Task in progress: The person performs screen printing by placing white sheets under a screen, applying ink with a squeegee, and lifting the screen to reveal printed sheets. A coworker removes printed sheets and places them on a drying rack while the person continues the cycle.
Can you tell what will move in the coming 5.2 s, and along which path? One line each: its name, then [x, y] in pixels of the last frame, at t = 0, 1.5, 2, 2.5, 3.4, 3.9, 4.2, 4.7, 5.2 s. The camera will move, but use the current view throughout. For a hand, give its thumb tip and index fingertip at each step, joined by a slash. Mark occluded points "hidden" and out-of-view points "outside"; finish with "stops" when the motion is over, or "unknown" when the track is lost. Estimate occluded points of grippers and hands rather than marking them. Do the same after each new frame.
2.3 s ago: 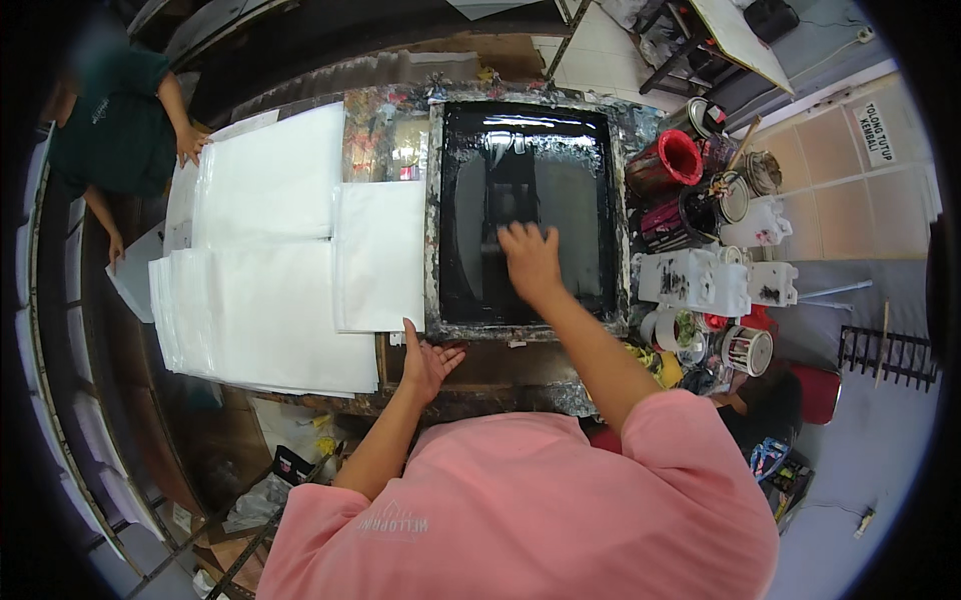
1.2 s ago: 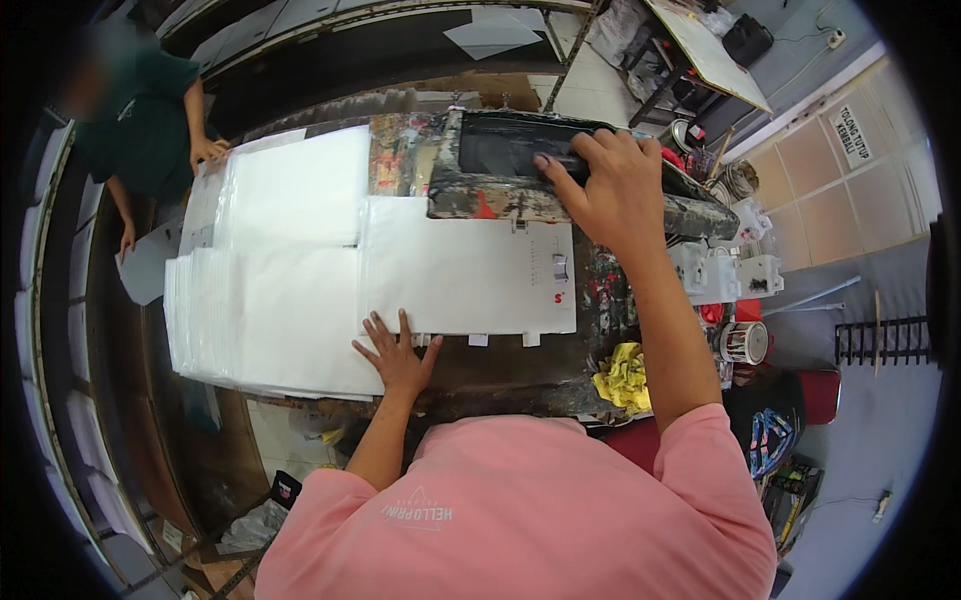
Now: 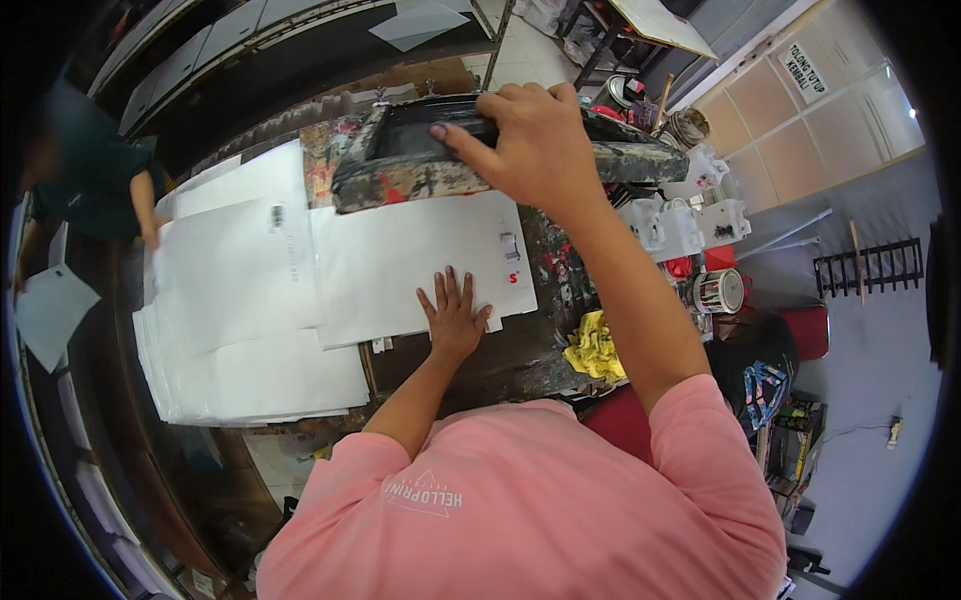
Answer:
ink-stained screen printing frame: [495, 153] [475, 207] [475, 207] [474, 174] [490, 154] [492, 149] [493, 151] [497, 159] [480, 210]
small black squeegee: [473, 130] [481, 258] [502, 260] [498, 176] [484, 139] [480, 129] [472, 129] [480, 149] [473, 200]
white sheet with small logo: [423, 267] [353, 276] [353, 276] [353, 276] [385, 273] [126, 444] stops
white sheet with small logo: hidden hidden hidden hidden hidden [431, 262] [422, 282] [352, 274] [352, 274]
left hand: [488, 307]/[465, 275] [381, 329]/[423, 338] [384, 329]/[421, 333] [423, 315]/[388, 282] [296, 328]/[258, 317] [463, 311]/[455, 283] [469, 317]/[464, 288] [454, 309]/[435, 265] [381, 330]/[426, 331]
right hand: [439, 141]/[485, 119] [480, 274]/[467, 257] [495, 275]/[487, 257] [470, 180]/[507, 164] [455, 142]/[501, 132] [455, 133]/[498, 120] [442, 136]/[494, 119] [455, 166]/[491, 127] [484, 212]/[469, 191]

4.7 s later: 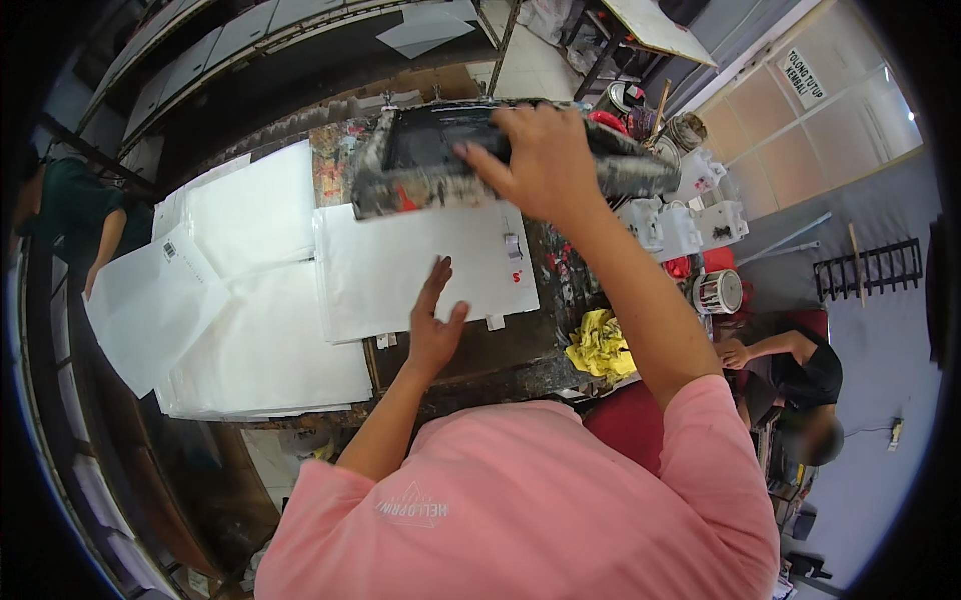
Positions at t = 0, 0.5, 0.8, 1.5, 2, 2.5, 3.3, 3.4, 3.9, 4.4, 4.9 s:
ink-stained screen printing frame: [503, 157] [484, 211] [484, 211] [484, 211] [484, 211] [484, 211] [492, 146] [491, 139] [494, 138] [493, 151] [488, 148]
small black squeegee: [488, 147] [478, 201] [469, 134] [498, 256] [495, 290] [478, 203] [486, 136] [486, 119] [487, 112] [484, 124] [486, 120]
white sheet with small logo: [428, 270] [428, 270] [428, 270] [428, 270] [428, 270] [428, 270] [421, 265] [422, 261] [388, 261] [135, 439] [135, 439]
left hand: [459, 304]/[441, 262] [385, 326]/[429, 329] [387, 336]/[427, 337] [386, 323]/[430, 323] [384, 325]/[422, 337] [388, 328]/[420, 340] [403, 330]/[354, 310] [404, 339]/[353, 318] [351, 306]/[310, 293] [467, 315]/[459, 285] [477, 315]/[465, 285]
right hand: [464, 162]/[498, 127] [489, 213]/[474, 192] [464, 150]/[453, 136] [491, 277]/[481, 255] [489, 310]/[477, 288] [475, 221]/[464, 205] [460, 137]/[505, 127] [458, 124]/[507, 117] [460, 114]/[503, 105] [456, 135]/[501, 119] [455, 126]/[500, 108]

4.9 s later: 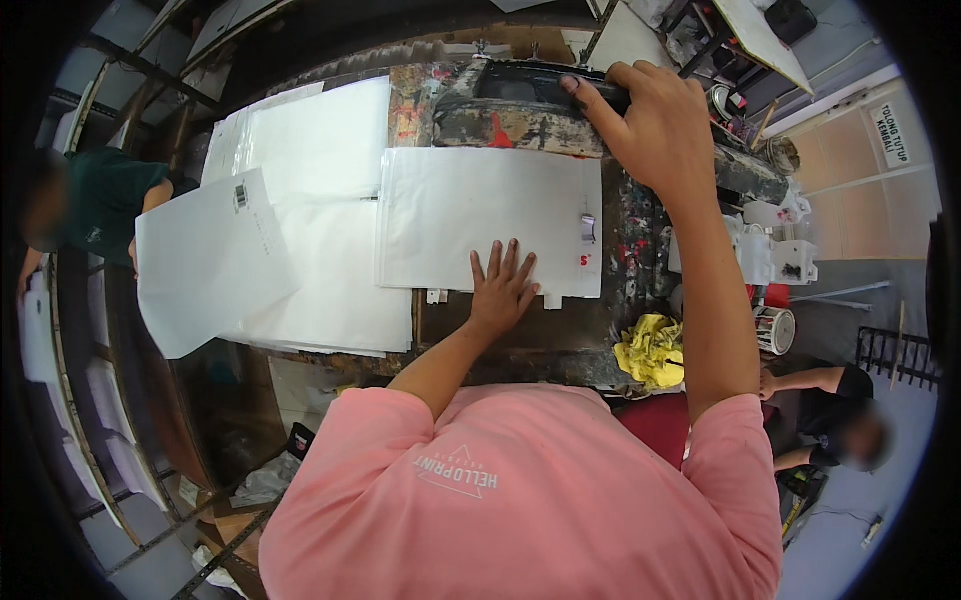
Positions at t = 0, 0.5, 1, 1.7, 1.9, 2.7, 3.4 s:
ink-stained screen printing frame: [593, 123] [601, 138] [604, 141] [602, 151] [576, 182] [566, 187] [603, 138]
small black squeegee: [599, 93] [603, 117] [594, 123] [585, 145] [568, 244] [561, 160] [596, 132]
white sheet with small logo: [490, 222] [491, 218] [495, 227] [423, 214] stops
left hand: [535, 287]/[530, 254] [423, 289]/[429, 278] [449, 287]/[453, 264] [480, 259]/[495, 205] [424, 270]/[482, 276] [438, 277]/[471, 296] [477, 275]/[441, 230]
right hand: [567, 91]/[615, 84] [571, 122]/[614, 111] [568, 122]/[613, 116] [558, 155]/[600, 121] [566, 258]/[571, 222] [554, 185]/[549, 163] [568, 131]/[613, 124]

